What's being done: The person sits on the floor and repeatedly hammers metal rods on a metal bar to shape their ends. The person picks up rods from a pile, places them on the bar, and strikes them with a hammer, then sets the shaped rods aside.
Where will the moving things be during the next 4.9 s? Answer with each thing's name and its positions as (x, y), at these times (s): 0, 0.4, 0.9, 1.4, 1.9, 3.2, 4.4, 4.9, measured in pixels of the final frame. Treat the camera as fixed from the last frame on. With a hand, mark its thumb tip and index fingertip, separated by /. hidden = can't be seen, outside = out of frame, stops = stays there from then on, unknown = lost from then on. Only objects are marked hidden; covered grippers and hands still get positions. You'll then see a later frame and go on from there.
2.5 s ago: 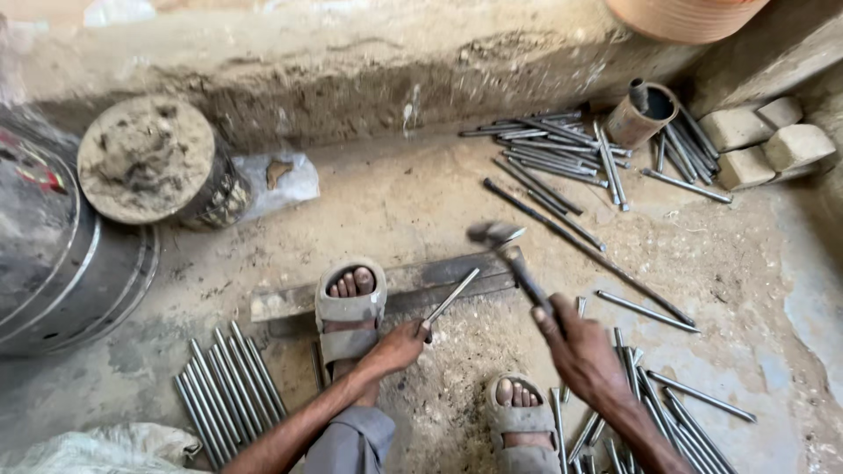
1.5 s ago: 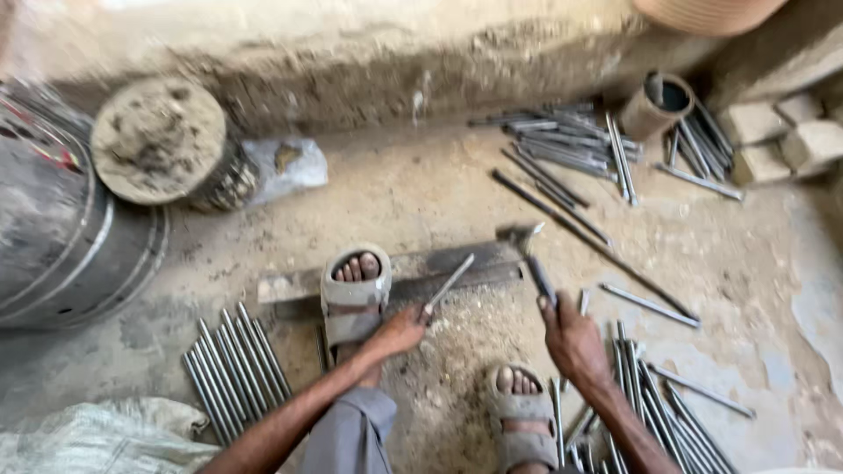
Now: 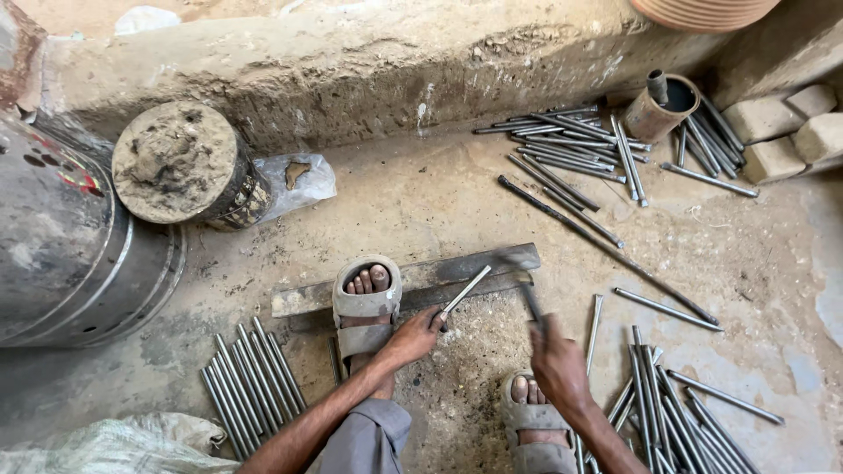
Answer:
hammer: (529, 298) (606, 265) (552, 262) (522, 284) (593, 252) (544, 248) (593, 228) (556, 233)
short steel rod: (464, 292) (465, 291) (467, 279) (463, 284) (461, 288) (460, 275) (469, 265) (470, 264)
left hand: (443, 318)/(435, 307) (440, 320)/(439, 315) (442, 307)/(436, 295) (441, 311)/(438, 308) (442, 311)/(438, 318) (448, 285)/(442, 303) (457, 279)/(451, 307) (456, 277)/(454, 299)
right hand: (533, 321)/(536, 319) (580, 297)/(578, 297) (556, 295)/(557, 303) (534, 312)/(538, 321) (589, 298)/(574, 291) (555, 277)/(562, 276) (582, 270)/(593, 258) (555, 258)/(554, 263)

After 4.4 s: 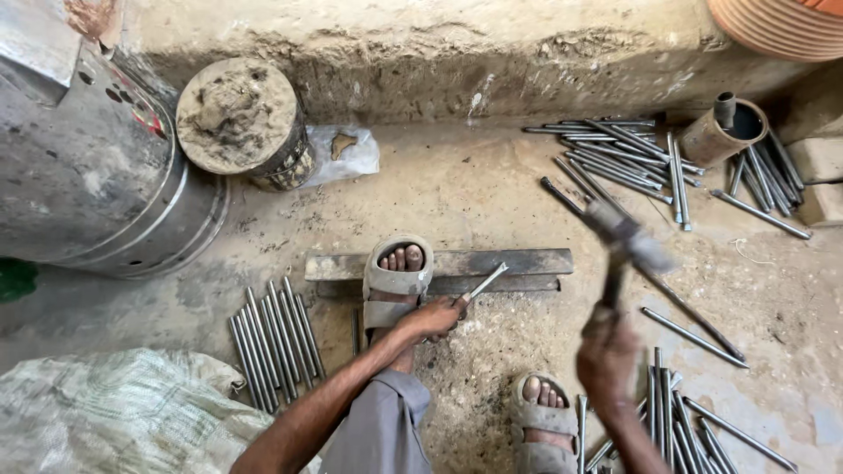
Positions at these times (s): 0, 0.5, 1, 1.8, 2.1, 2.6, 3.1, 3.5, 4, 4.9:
hammer: (615, 276) (576, 275) (559, 284) (552, 292) (523, 290) (587, 261) (566, 259) (554, 267) (532, 265) (557, 263)
short steel rod: (482, 284) (484, 283) (489, 281) (474, 279) (470, 282) (479, 277) (482, 285) (472, 266) stops
left hand: (468, 297)/(457, 322) (467, 295)/(461, 315) (474, 289)/(463, 314) (459, 290)/(460, 305) (460, 288)/(457, 284) (461, 289)/(459, 303) (464, 294)/(460, 304) (453, 284)/(452, 285) (463, 273)/(461, 281) (456, 272)/(445, 284)
right hand: (596, 317)/(609, 306) (570, 301)/(568, 303) (569, 306)/(567, 307) (557, 318)/(560, 326) (532, 317)/(538, 326) (585, 298)/(576, 301) (575, 293)/(575, 298) (561, 296)/(560, 304) (544, 290)/(546, 300) (561, 279)/(560, 274)

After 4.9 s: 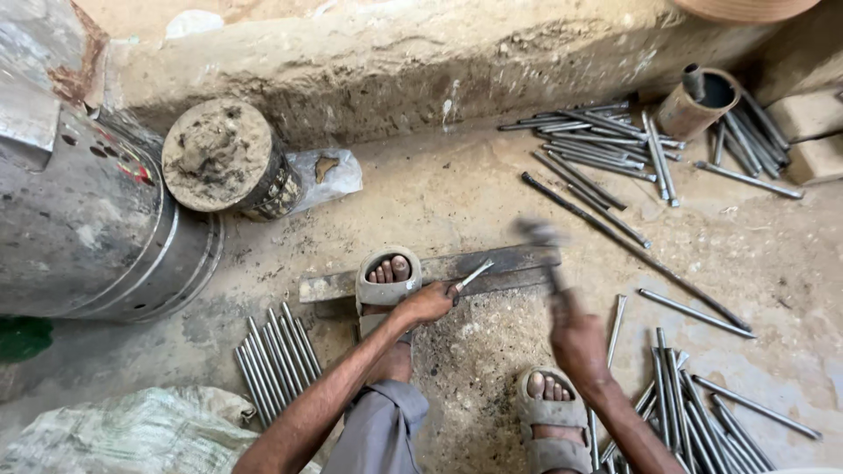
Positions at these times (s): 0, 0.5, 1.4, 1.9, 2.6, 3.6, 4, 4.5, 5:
hammer: (555, 273) (523, 285) (525, 288) (672, 297) (602, 291) (672, 373) (770, 421) (649, 382) (546, 314)
short steel rod: (469, 278) (464, 282) (491, 311) (569, 301) hidden (612, 401) stops
short steel rod: hidden hidden hidden hidden hidden (328, 394) (289, 324) (444, 284) (465, 288)
left hand: (457, 290)/(448, 303) (453, 291)/(459, 286) (447, 313)/(442, 318) (555, 337)/(550, 322) (269, 354)/(253, 355) (316, 415)/(308, 414) (279, 367)/(274, 364) (413, 309)/(408, 295) (432, 311)/(431, 300)
right hand: (559, 290)/(559, 283) (538, 306)/(550, 313) (532, 316)/(535, 324) (660, 338)/(655, 355) (602, 351)/(594, 366) (676, 407)/(656, 435) (766, 452)/(728, 463) (652, 414)/(632, 434) (559, 342)/(558, 361)

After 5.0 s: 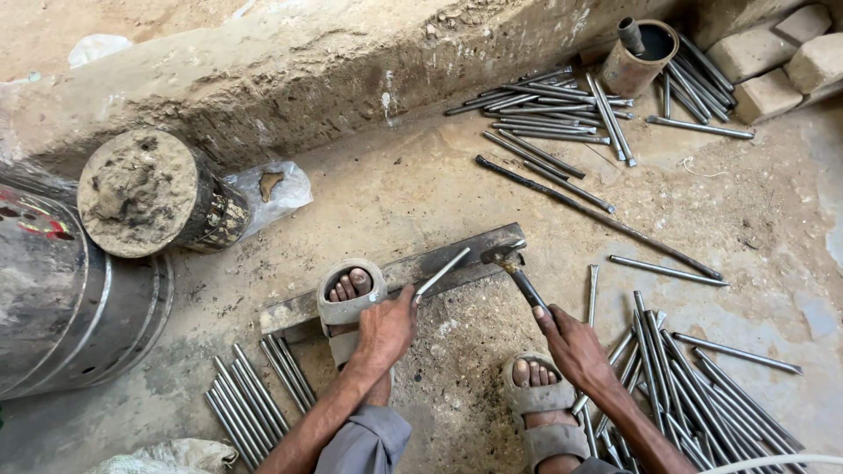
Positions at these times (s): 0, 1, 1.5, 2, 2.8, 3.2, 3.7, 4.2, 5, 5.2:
hammer: (526, 286) (532, 219) (538, 220) (549, 232) (528, 252) (524, 256) (512, 245) (522, 253) (578, 210) (516, 262)
short steel rod: (440, 274) (455, 263) (457, 258) (456, 253) (448, 259) (447, 260) (449, 258) (450, 260) (447, 264) (439, 262)
left hand: (411, 303)/(408, 292) (420, 302)/(421, 292) (424, 290)/(422, 283) (423, 283)/(421, 271) (424, 288)/(416, 284) (422, 288)/(414, 282) (415, 289)/(413, 280) (413, 292)/(417, 283) (409, 297)/(410, 292) (410, 295)/(410, 279)
right hand: (542, 313)/(545, 331) (555, 262)/(551, 265) (555, 252)/(557, 261) (556, 258)/(564, 268) (537, 272)/(548, 284) (537, 283)/(545, 291) (531, 269)/(534, 264) (530, 274)/(542, 279) (575, 258)/(571, 260) (525, 272)/(536, 277)

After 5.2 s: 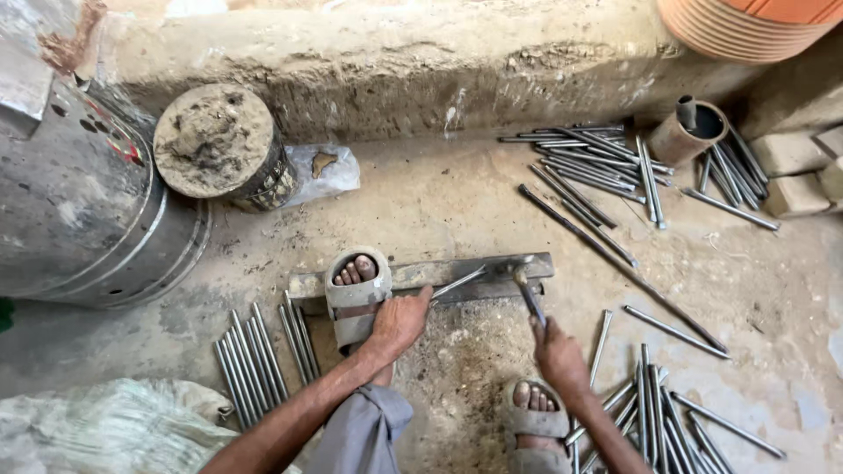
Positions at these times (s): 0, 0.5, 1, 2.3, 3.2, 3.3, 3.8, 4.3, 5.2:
hammer: (531, 300) (516, 284) (521, 295) (528, 307) (529, 304) (532, 302) (506, 308) (505, 301) (530, 290)
left hand: (421, 307)/(424, 292) (421, 306)/(424, 297) (424, 307)/(425, 302) (432, 309)/(429, 292) (430, 311)/(422, 309) (425, 316)/(420, 308) (428, 315)/(423, 306) (419, 311)/(420, 299) (431, 308)/(426, 304)
right hand: (539, 313)/(546, 319) (526, 304)/(539, 308) (532, 322)/(542, 329) (531, 331)/(530, 343) (533, 329)/(531, 340) (537, 329)/(540, 333) (516, 324)/(518, 324) (517, 321)/(523, 323) (541, 323)/(540, 330)

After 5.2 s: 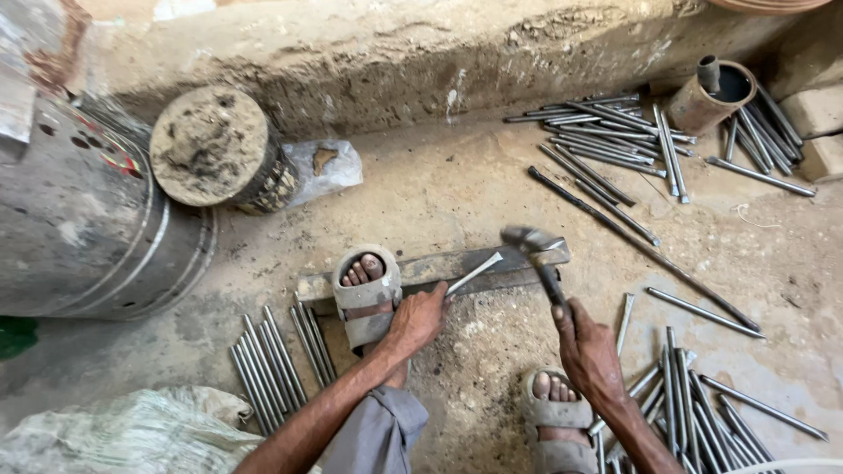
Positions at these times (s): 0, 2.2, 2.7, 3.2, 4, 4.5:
hammer: (547, 279) hidden (626, 340) (591, 326) (553, 291) (622, 258)
short steel rod: hidden (269, 365) (260, 399) (424, 289) (471, 283) (474, 283)
left hand: (445, 302)/(440, 298) (316, 417)/(280, 405) (265, 444)/(251, 446) (381, 337)/(380, 336) (440, 314)/(433, 300) (444, 310)/(437, 297)

